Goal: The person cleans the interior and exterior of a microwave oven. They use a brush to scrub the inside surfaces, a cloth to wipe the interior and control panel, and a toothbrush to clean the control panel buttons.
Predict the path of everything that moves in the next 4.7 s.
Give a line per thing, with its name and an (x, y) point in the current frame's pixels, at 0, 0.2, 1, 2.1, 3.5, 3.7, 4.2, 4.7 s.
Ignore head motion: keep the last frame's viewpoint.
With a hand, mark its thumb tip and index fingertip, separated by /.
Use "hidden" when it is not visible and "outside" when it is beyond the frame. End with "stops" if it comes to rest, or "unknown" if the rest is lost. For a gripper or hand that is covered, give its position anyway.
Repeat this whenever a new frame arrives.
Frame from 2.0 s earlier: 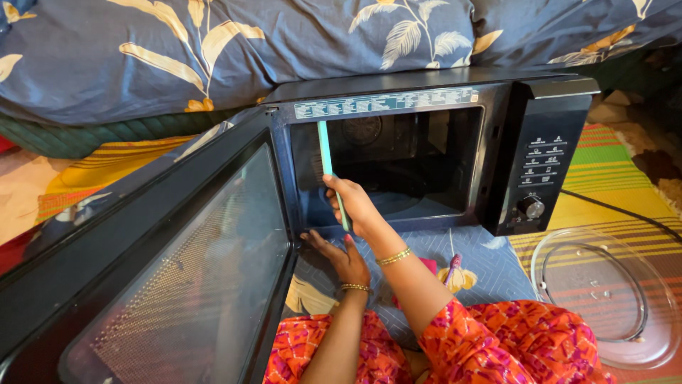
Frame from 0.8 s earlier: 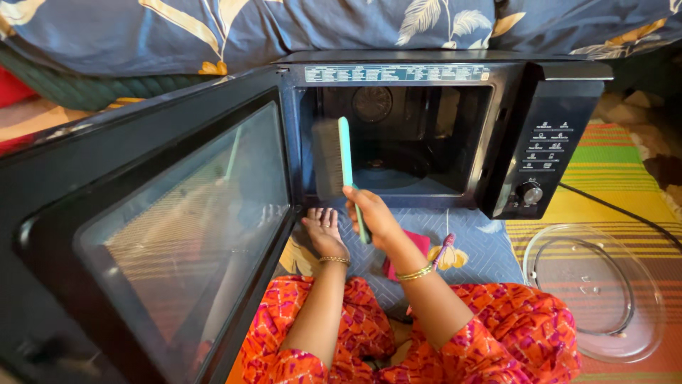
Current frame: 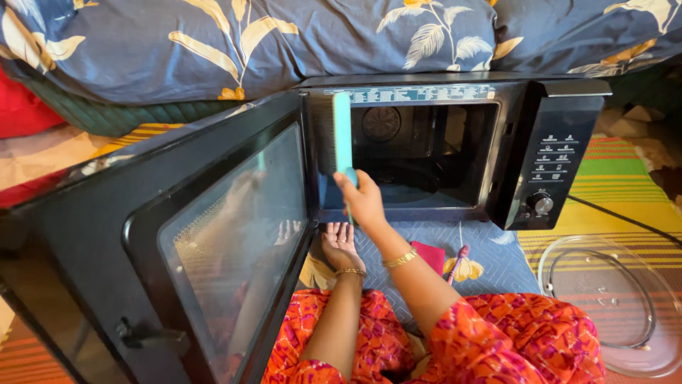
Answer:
mint green hand brush: (343, 155) (330, 162) (343, 215) (429, 208) (480, 168) (476, 175) (469, 183) (467, 192)
left hand: (321, 234)/(330, 219) (320, 235)/(331, 218) (315, 232)/(327, 216) (312, 230)/(329, 216) (444, 282)/(438, 249) (444, 281)/(435, 248) (431, 270)/(394, 236) (430, 271)/(398, 239)
right hand: (337, 175)/(342, 186) (323, 182)/(329, 191) (350, 237)/(365, 242) (428, 229)/(449, 232) (468, 189)/(489, 197) (463, 201)/(480, 212) (453, 208)/(467, 218) (448, 212)/(453, 222)

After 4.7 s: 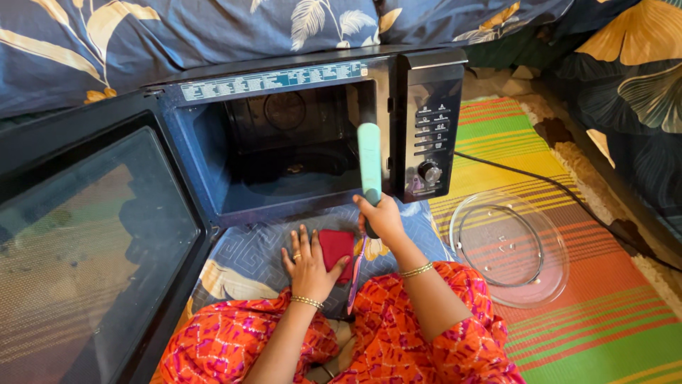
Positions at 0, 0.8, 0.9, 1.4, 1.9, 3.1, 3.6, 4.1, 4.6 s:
mint green hand brush: (370, 174) (348, 172) (331, 171) (327, 168) (364, 113) (225, 124) (189, 135) (259, 115) (342, 101)
left hand: (346, 258)/(312, 231) (325, 238)/(309, 213) (322, 229)/(311, 208) (355, 186)/(342, 178) (375, 140)/(359, 130) (242, 138)/(223, 153) (216, 153)/(187, 161) (276, 139)/(233, 112) (345, 135)/(321, 97)
right hand: (354, 197)/(361, 206) (342, 204)/(351, 207) (334, 209)/(344, 207) (350, 210)/(353, 190) (384, 185)/(383, 180) (369, 190)/(367, 187) stops

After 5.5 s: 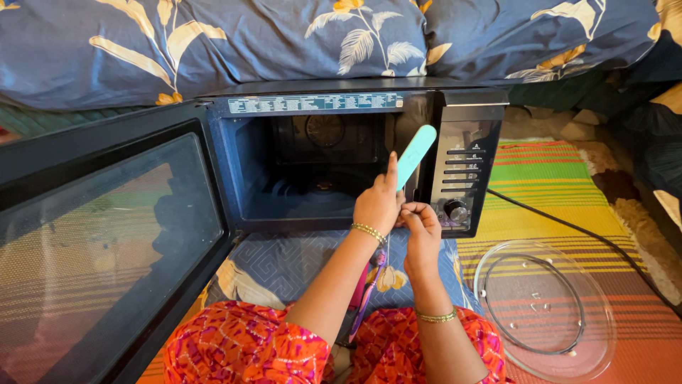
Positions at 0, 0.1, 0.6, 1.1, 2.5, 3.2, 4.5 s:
mint green hand brush: (408, 163) (408, 171) (372, 221) (372, 219) (381, 203) (328, 186) (329, 245)
left hand: (399, 192)/(391, 152) (397, 200)/(388, 160) (366, 253)/(357, 214) (340, 259)/(344, 226) (285, 240)/(263, 238) (291, 239)/(274, 233) (271, 242)/(263, 231)
right hand: (406, 210)/(404, 209) (406, 210)/(404, 208) (385, 227)/(383, 225) (348, 234)/(387, 203) (378, 224)/(382, 187) (333, 202)/(333, 189) (322, 266)/(331, 228)

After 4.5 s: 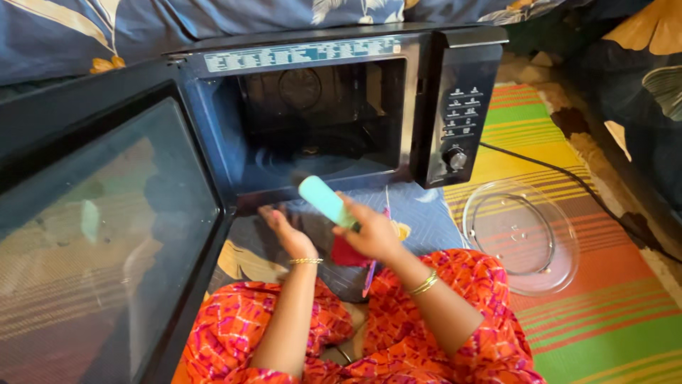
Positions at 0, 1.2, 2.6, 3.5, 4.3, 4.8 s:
mint green hand brush: (335, 209) (301, 260) stops
folded magenta cloth: (347, 251) (361, 200) (250, 197) (219, 110) (235, 177) (240, 185)
left hand: (272, 213)/(258, 203) (314, 232)/(291, 206) (264, 213)/(243, 216) (247, 224)/(267, 209) (237, 223)/(260, 203) (249, 216)/(269, 200)
right hand: (335, 229)/(340, 190) (368, 193)/(368, 179) (255, 201)/(256, 178) (220, 117)/(216, 100) (235, 181)/(232, 167) (236, 184)/(237, 163)

